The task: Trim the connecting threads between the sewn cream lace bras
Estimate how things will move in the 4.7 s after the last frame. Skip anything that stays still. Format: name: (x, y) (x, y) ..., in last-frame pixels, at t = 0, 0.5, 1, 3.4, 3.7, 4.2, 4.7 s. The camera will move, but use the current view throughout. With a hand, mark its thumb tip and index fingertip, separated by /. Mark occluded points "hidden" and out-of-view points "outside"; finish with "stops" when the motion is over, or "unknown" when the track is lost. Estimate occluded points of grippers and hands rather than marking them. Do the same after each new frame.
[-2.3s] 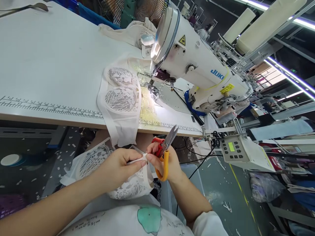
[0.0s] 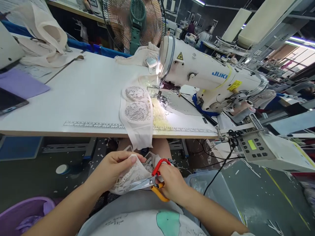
red and yellow handled scissors: (154, 181) (187, 207) (182, 153) outside (154, 192) (132, 155) (123, 154)
cream lace bra: (133, 176) (98, 198) (139, 172) stops
cream lace bra: (136, 109) (136, 109) (136, 109) (98, 213) (115, 199) (104, 177) (137, 176)
right hand: (157, 182)/(156, 180) (162, 221)/(166, 211) (180, 156)/(184, 155) (112, 235)/(118, 228) (158, 183)/(158, 188) (140, 161)/(142, 157) (136, 163)/(140, 157)

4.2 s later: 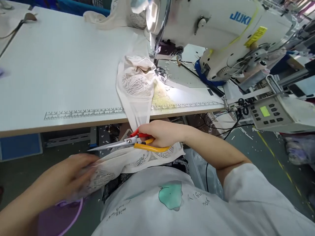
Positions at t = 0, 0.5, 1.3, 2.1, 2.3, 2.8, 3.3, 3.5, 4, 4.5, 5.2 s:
red and yellow handled scissors: (135, 141) (126, 142) (129, 138) (170, 157) (164, 165) (157, 163) (156, 162) (160, 159) (169, 142) (200, 150) (217, 146)
cream lace bra: (111, 167) (151, 160) (155, 160) (152, 162) (152, 164) (154, 167) (154, 168) (155, 164) (172, 159) (168, 155) (153, 161)
left hand: (100, 170)/(101, 163) (136, 154)/(131, 154) (136, 153)/(129, 154) (142, 151)/(137, 155) (142, 151)/(139, 158) (146, 153)/(142, 163) (146, 152)/(141, 162) (146, 153)/(143, 161) (158, 155)/(148, 147) (141, 157)/(141, 159) (145, 161)/(146, 163)
right hand: (146, 145)/(148, 141) (142, 148)/(146, 141) (141, 144)/(149, 138) (165, 176)/(174, 158) (166, 185)/(174, 172) (154, 186)/(164, 171) (152, 185)/(162, 172) (154, 174)/(166, 168) (159, 155)/(164, 148) (187, 152)/(190, 148) (199, 146)/(205, 146)

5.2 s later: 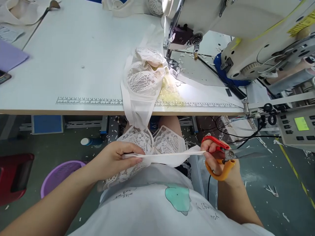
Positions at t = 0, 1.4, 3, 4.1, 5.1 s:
red and yellow handled scissors: (225, 156) (230, 168) (222, 139) (168, 157) (184, 146)
cream lace bra: (145, 162) (150, 166) (163, 159) (135, 164) (165, 164)
left hand: (141, 158)/(143, 160) (140, 161)/(143, 167) (152, 160)/(150, 167) (119, 153)/(119, 159) (168, 148)/(158, 159)
right hand: (204, 153)/(211, 154) (205, 157)/(214, 159) (201, 141)/(207, 137) (169, 162)/(166, 158) (166, 154)/(175, 146)

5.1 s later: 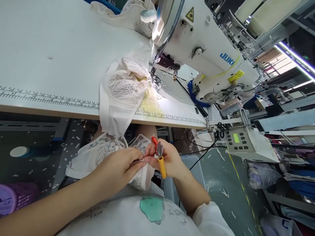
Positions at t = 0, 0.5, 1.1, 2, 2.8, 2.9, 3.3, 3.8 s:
red and yellow handled scissors: (160, 155) (162, 151) (162, 152) (151, 168) (158, 159) (160, 162) (144, 167) (143, 166)
cream lace bra: (140, 176) (142, 174) (140, 172) (128, 171) (126, 170) (127, 168) (113, 172) (112, 170)
left hand: (145, 159)/(133, 171) (146, 161)/(135, 172) (144, 159)/(135, 169) (139, 157)/(124, 160) (134, 155)/(126, 162) (134, 153)/(126, 161) (118, 152)/(117, 157) (112, 156)/(113, 158)
right hand: (142, 165)/(152, 156) (144, 163)/(154, 154) (154, 166)/(153, 158) (142, 191)/(155, 176) (147, 170)/(157, 167) (145, 176)/(154, 165) (123, 177)/(137, 168) (132, 170)/(140, 165)

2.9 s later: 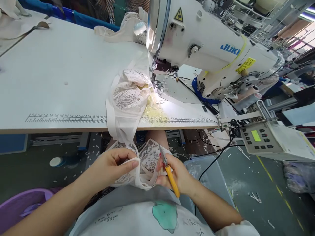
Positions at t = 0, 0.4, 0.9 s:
red and yellow handled scissors: (168, 169) (152, 174) (152, 173)
cream lace bra: (135, 177) (123, 181) (122, 179)
left hand: (141, 162)/(134, 169) (125, 163)/(125, 167) (120, 166)/(120, 169)
right hand: (153, 184)/(162, 172) (132, 186)/(146, 175) (141, 177)/(150, 172)

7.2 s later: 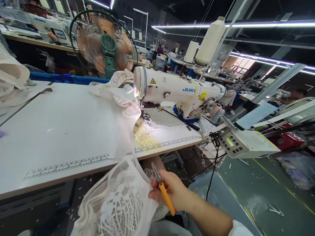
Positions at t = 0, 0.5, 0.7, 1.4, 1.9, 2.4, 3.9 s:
red and yellow handled scissors: (161, 186) outside (150, 213) (126, 195) (122, 186) (120, 186) (138, 212)
cream lace bra: (121, 203) outside outside (135, 217) (135, 215) (132, 214) (118, 222)
right hand: (148, 199)/(156, 190) outside (157, 214)/(153, 214) (138, 199)/(144, 193) (134, 189)/(142, 184) (134, 190)/(140, 185) outside/(147, 224)

